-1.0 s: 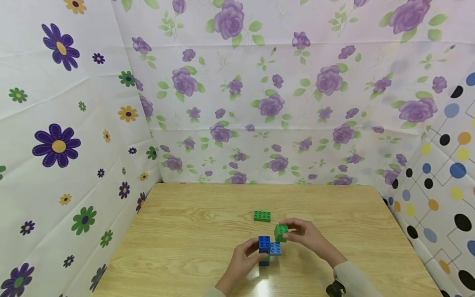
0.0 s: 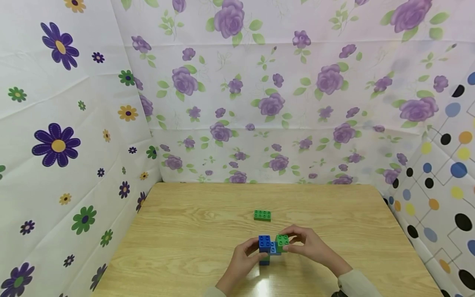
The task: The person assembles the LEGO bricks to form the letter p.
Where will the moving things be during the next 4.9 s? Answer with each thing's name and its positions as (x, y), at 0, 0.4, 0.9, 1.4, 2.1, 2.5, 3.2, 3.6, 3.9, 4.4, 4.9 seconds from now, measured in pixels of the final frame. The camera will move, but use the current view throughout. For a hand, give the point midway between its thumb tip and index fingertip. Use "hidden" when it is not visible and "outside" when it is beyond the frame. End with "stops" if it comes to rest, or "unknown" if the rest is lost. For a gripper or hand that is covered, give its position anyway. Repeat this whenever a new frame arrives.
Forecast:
right hand: (278, 237) (277, 237) (276, 237) (276, 233) (274, 212) (269, 206) (264, 207) (263, 210) (262, 213) (263, 214) (266, 211)

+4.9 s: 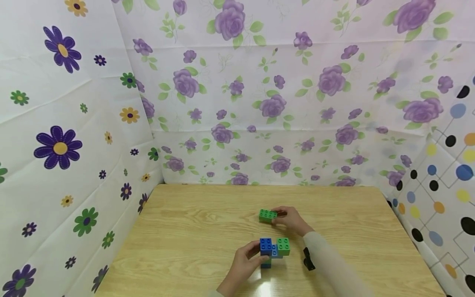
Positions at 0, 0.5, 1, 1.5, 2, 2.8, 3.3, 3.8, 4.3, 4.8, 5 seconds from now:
long flat green brick: (268, 216) (270, 212) (271, 211) (273, 215) (271, 226) (272, 240) stops
right hand: (268, 213) (270, 211) (272, 209) (274, 213) (274, 223) (274, 236) (272, 237) stops

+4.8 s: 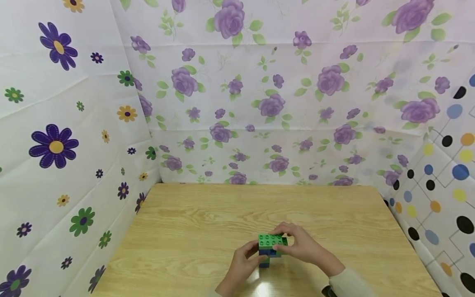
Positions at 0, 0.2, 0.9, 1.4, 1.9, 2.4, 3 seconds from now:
small square green brick: (284, 243) (284, 243) (282, 249) (277, 237) (273, 232) stops
long flat green brick: (270, 241) (270, 241) (270, 241) (266, 226) (263, 220) stops
blue and green brick stack: (266, 255) (266, 255) (265, 255) (260, 248) (259, 246) stops
left hand: (263, 245) (262, 245) (258, 244) (254, 234) stops
right hand: (267, 238) (267, 238) (280, 241) (278, 231) (274, 226) (273, 227) (271, 228)

